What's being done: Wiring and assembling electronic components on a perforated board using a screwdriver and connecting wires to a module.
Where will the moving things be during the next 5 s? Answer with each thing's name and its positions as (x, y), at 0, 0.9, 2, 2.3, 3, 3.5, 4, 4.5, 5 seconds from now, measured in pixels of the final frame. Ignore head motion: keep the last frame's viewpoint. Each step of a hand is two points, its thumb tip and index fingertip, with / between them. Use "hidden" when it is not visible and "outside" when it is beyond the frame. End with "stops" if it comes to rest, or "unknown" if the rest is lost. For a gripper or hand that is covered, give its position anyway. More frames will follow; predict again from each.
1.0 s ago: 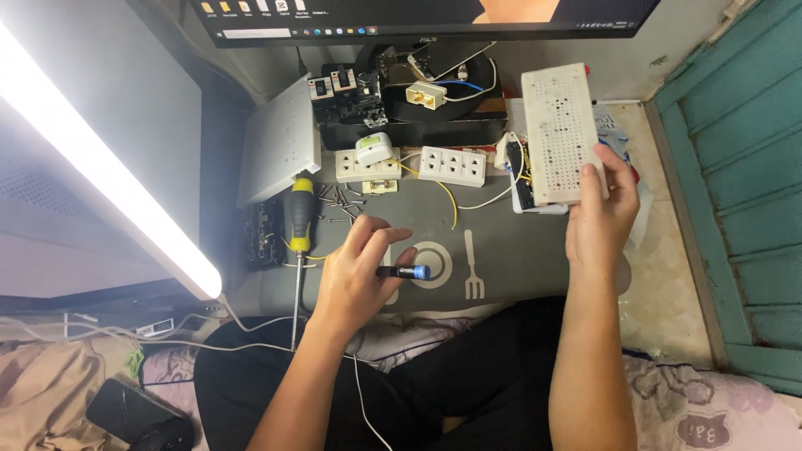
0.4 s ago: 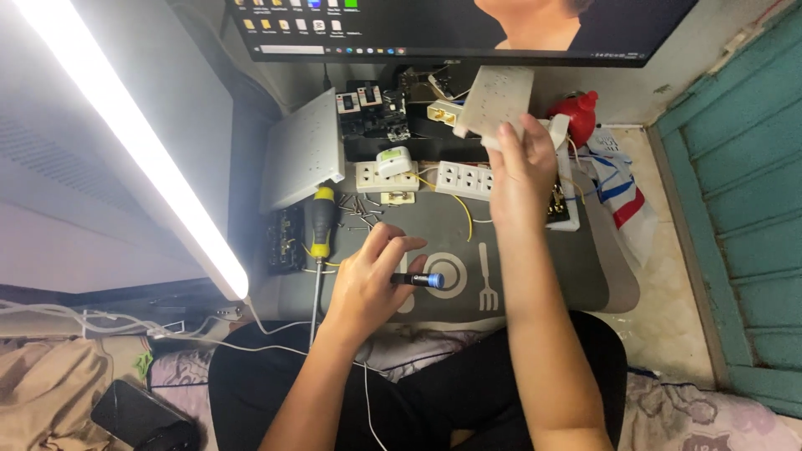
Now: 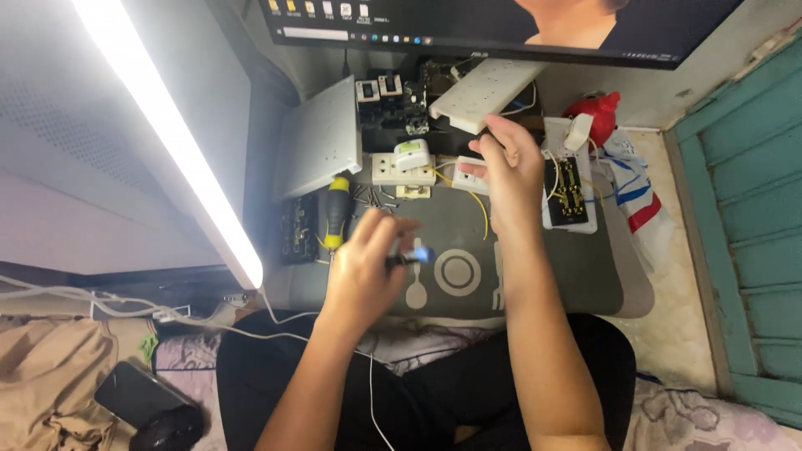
large white square perforated board: (318, 139) (318, 139) (317, 130) (310, 126) (382, 180) (498, 248) (489, 276) (487, 262) (479, 287)
small black screwdriver with blue cap: (410, 258) (383, 269) (384, 272) (385, 274) (383, 323) (392, 241) (398, 232) (409, 237) (424, 258)
left hand: (411, 241)/(414, 234) (391, 234)/(405, 226) (394, 238)/(408, 232) (396, 239)/(409, 232) (389, 271)/(413, 268) (400, 237)/(407, 222) (410, 233)/(414, 224) (428, 249)/(417, 226) (438, 287)/(429, 251)
right hand: (482, 136)/(490, 119) (369, 166)/(388, 154) (328, 158)/(328, 146) (318, 148)/(319, 136) (456, 204)/(466, 212) (588, 274)/(594, 272) (553, 300)/(543, 243) (531, 293)/(541, 223) (525, 323)/(528, 252)

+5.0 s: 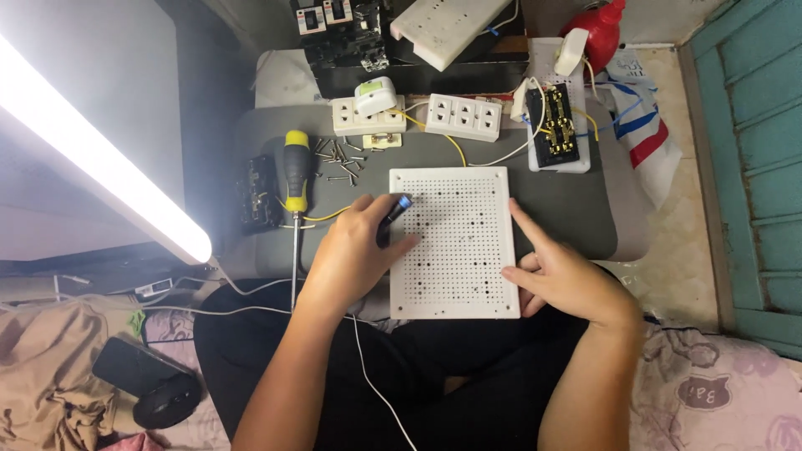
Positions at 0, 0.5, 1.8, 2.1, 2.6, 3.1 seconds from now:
large white square perforated board: (454, 243) (447, 230) (451, 217) stops
small black screwdriver with blue cap: (393, 215) (397, 206) (397, 189) (397, 187) (387, 222) (368, 229)
black module with brass contacts and wires: (553, 124) (553, 124) (561, 117) (614, 116) (512, 188) (518, 202)
left hand: (409, 246)/(398, 207) (406, 224)/(397, 191) (407, 199)/(398, 178) (405, 197)/(398, 179) (422, 215)/(420, 194) (400, 209)/(401, 203)
right hand: (505, 278)/(510, 200) (496, 258)/(504, 196) (545, 136)/(590, 94) (596, 137)/(647, 99) (531, 222)/(537, 157) (535, 243)/(540, 164)

